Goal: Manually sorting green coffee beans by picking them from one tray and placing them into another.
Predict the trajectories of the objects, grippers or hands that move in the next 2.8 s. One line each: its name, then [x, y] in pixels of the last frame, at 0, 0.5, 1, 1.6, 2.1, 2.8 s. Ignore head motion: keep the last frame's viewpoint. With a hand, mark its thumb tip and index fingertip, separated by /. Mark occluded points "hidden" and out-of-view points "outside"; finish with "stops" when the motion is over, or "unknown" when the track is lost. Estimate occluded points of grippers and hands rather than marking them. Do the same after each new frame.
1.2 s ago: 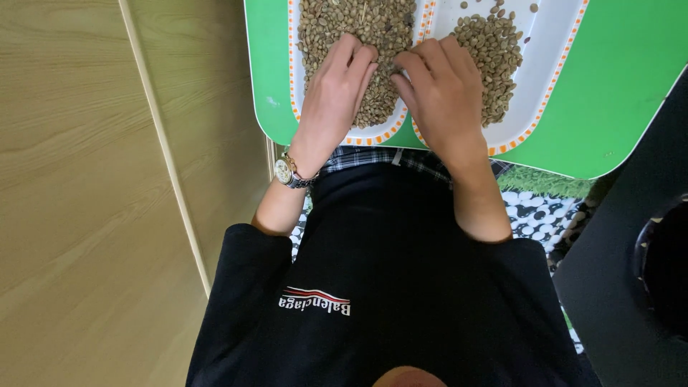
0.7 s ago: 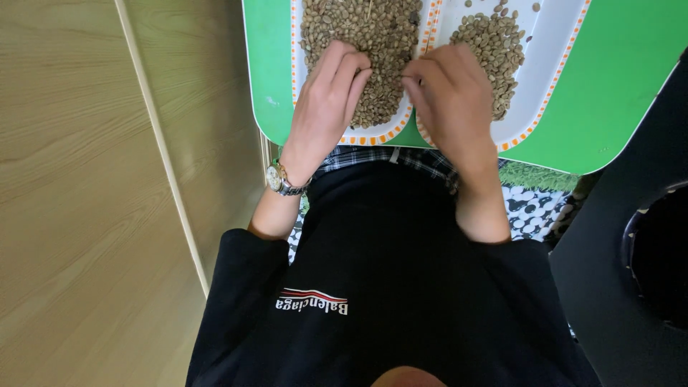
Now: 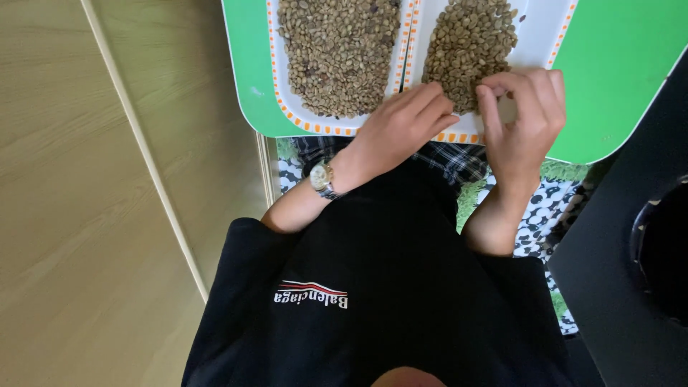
green coffee bean: hidden hidden hidden [355, 76] [352, 74] [487, 88]
green coffee bean: hidden hidden hidden [349, 76] [346, 73] [397, 85]
left hand: [454, 116]/[445, 110] [352, 83]/[345, 69] [351, 78]/[350, 63] [349, 81]/[346, 68] [346, 82]/[345, 67] [393, 90]/[397, 77]
right hand: [480, 87]/[486, 84] [389, 86]/[397, 67] [379, 82]/[382, 54] [357, 74]/[357, 64] [353, 71]/[356, 63] [486, 93]/[497, 89]

